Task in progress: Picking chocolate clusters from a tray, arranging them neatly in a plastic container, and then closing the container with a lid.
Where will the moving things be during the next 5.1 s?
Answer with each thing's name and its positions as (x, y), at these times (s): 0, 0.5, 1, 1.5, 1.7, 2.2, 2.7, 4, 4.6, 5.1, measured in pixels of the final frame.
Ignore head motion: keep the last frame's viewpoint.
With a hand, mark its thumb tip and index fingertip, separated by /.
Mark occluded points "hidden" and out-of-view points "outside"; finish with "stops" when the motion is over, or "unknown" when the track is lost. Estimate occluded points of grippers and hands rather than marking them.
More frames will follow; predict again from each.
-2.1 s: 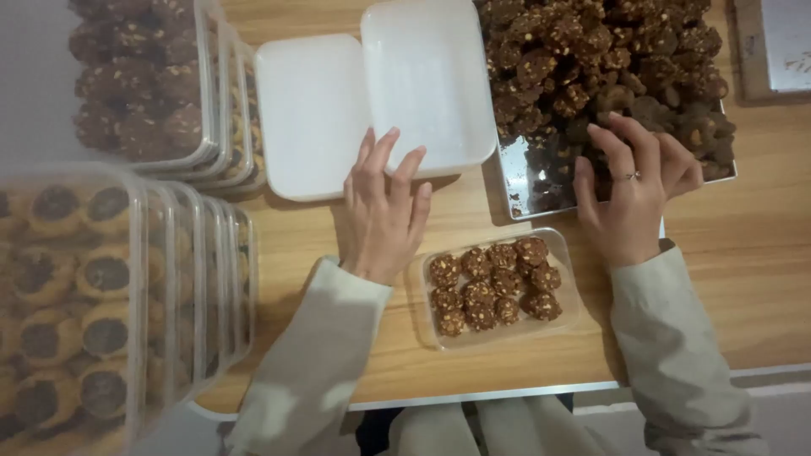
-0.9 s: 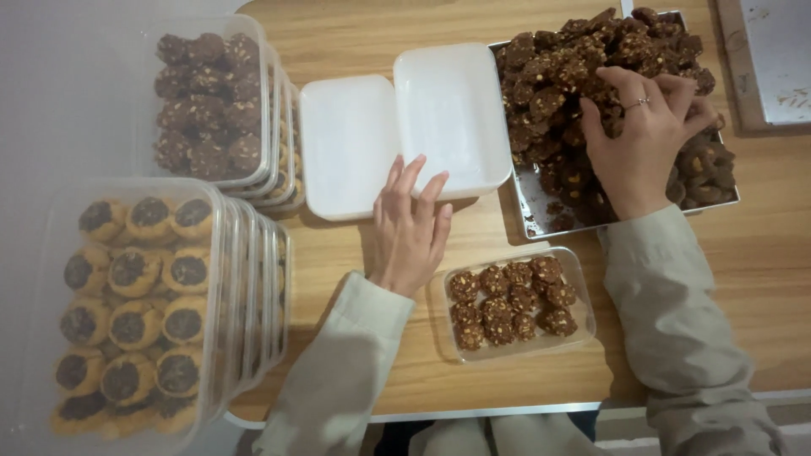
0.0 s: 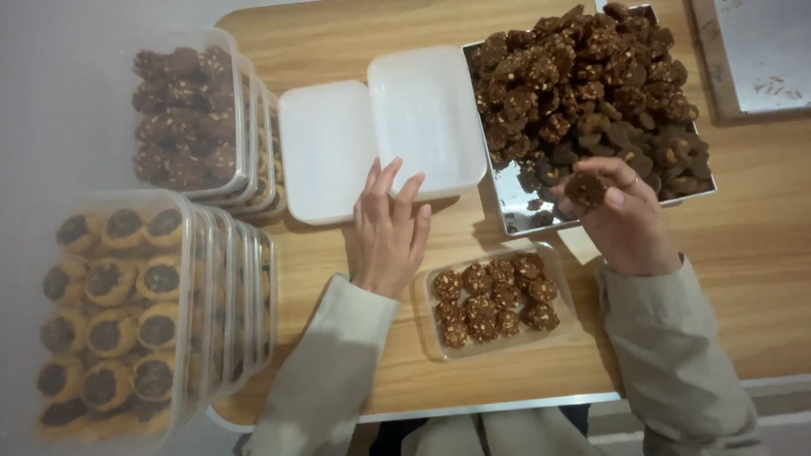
nut-studded chocolate cluster: (584, 190) (586, 193) (590, 192) (593, 192) (589, 192) (593, 191) (590, 194) (579, 186) (569, 188) (565, 192)
right hand: (605, 196)/(584, 171) (612, 196)/(574, 167) (620, 192)/(575, 161) (621, 193)/(582, 169) (613, 198)/(580, 166) (618, 192)/(571, 169) (612, 183)/(573, 190) (588, 193)/(567, 183) (575, 199)/(564, 173) (580, 188)/(558, 178)

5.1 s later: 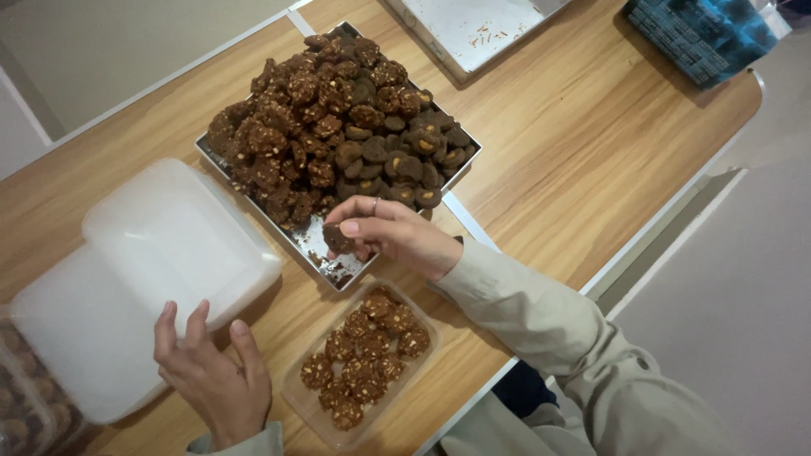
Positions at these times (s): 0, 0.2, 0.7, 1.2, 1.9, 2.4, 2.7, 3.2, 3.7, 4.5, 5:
nut-studded chocolate cluster: (337, 237) (337, 239) (337, 248) (341, 256) (331, 262) (333, 255) (339, 260) (338, 301) (344, 319) (338, 313) (340, 311)
left hand: (231, 324)/(203, 306) (231, 325)/(204, 306) (231, 324)/(204, 306) (230, 324)/(201, 306) (232, 323)/(200, 303) (231, 327)/(199, 306) (243, 318)/(186, 303) (246, 318)/(184, 308) (239, 323)/(177, 310) (240, 321)/(181, 310) (239, 320)/(186, 310)
right hand: (342, 230)/(328, 225) (341, 232)/(325, 229) (340, 234)/(323, 238) (339, 239)/(322, 249) (337, 263)/(319, 247) (337, 274)/(326, 222) (340, 280)/(328, 237) (340, 321)/(324, 288) (349, 343)/(327, 314) (346, 336)/(329, 303) (346, 336)/(329, 302)

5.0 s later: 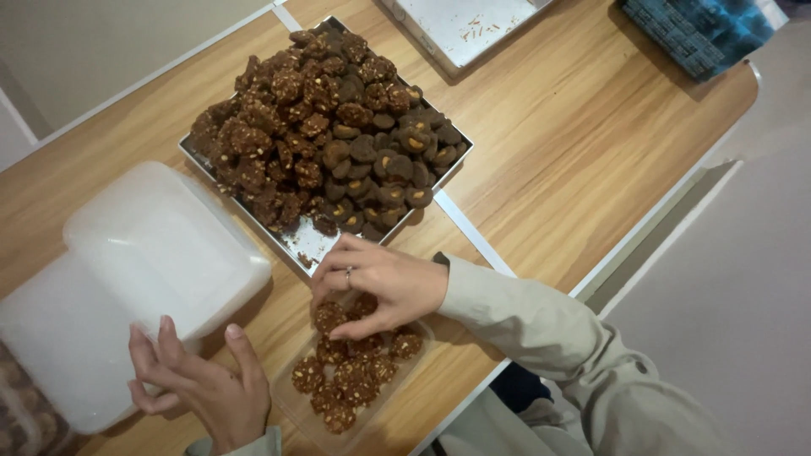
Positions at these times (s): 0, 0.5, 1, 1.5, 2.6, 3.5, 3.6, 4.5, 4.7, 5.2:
nut-studded chocolate cluster: (329, 317) (329, 317) (332, 319) (333, 321) (331, 323) (331, 328) stops

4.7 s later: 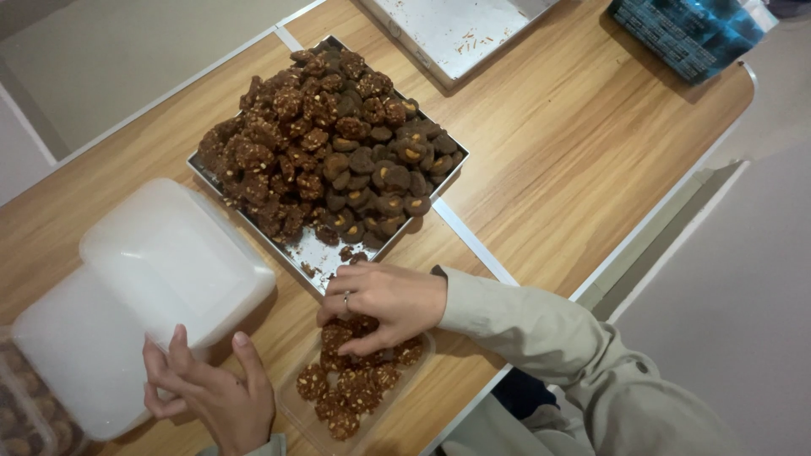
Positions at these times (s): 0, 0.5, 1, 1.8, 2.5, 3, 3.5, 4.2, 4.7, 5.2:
nut-studded chocolate cluster: (336, 334) (336, 338) (336, 338) (336, 340) (332, 322) (334, 337) (336, 350) (338, 347) (334, 348) (334, 244)
right hand: (344, 357)/(327, 323) (344, 360)/(325, 327) (344, 358)/(323, 328) (343, 361)/(324, 331) (336, 332)/(312, 310) (343, 343)/(324, 326) (347, 350)/(327, 341) (351, 348)/(327, 339) (343, 355)/(324, 341) (333, 250)/(324, 242)

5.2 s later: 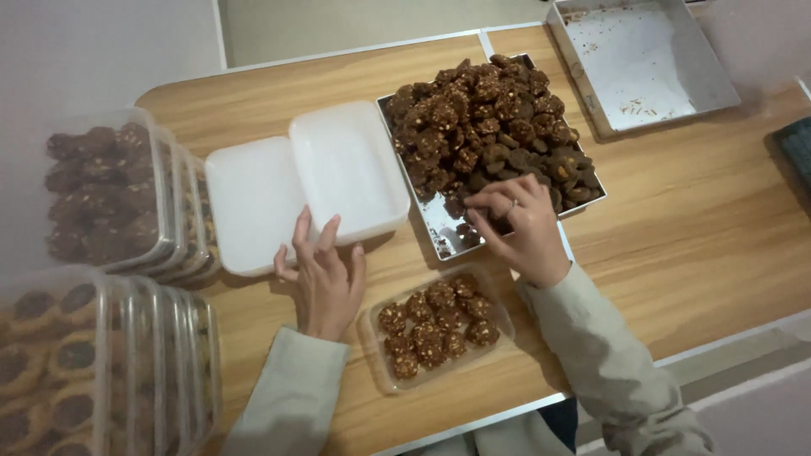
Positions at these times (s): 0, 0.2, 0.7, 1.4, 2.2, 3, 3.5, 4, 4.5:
nut-studded chocolate cluster: (475, 210) (455, 193) (449, 186) (441, 186) (501, 183) (509, 178) (508, 179) (514, 183) (517, 186)
left hand: (356, 249)/(338, 224) (356, 249)/(338, 222) (355, 248)/(339, 220) (356, 248)/(340, 221) (354, 248)/(338, 222) (351, 254)/(318, 224) (307, 409)/(315, 415) (424, 431)/(403, 400) (478, 427)/(478, 436)
right hand: (472, 215)/(469, 206) (454, 193)/(454, 183) (455, 193)/(445, 175) (444, 186)/(437, 178) (508, 190)/(512, 172) (516, 184)/(520, 168) (514, 185)/(518, 173) (521, 186)/(524, 176) (521, 192)/(528, 179)

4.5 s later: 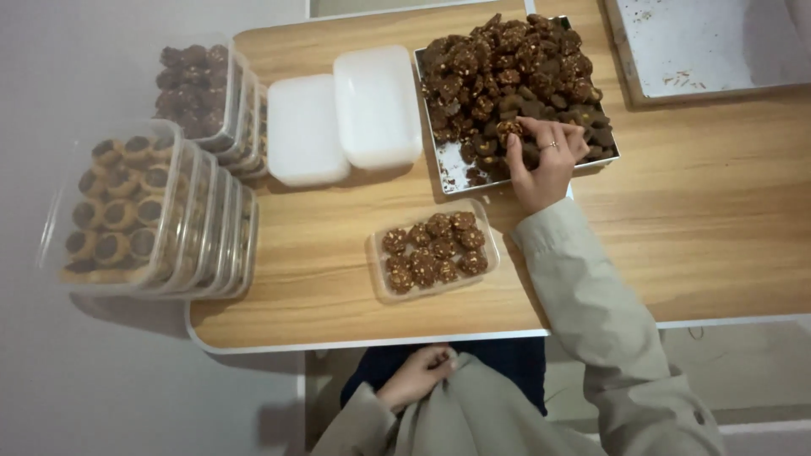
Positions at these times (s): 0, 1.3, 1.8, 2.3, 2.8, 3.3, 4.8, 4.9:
left hand: (457, 360)/(455, 368) (403, 349)/(394, 282) (529, 415)/(559, 403) outside/(610, 427) (573, 359)/(586, 348) (554, 334)/(557, 334) (404, 167)/(422, 110) (387, 156)/(379, 112)

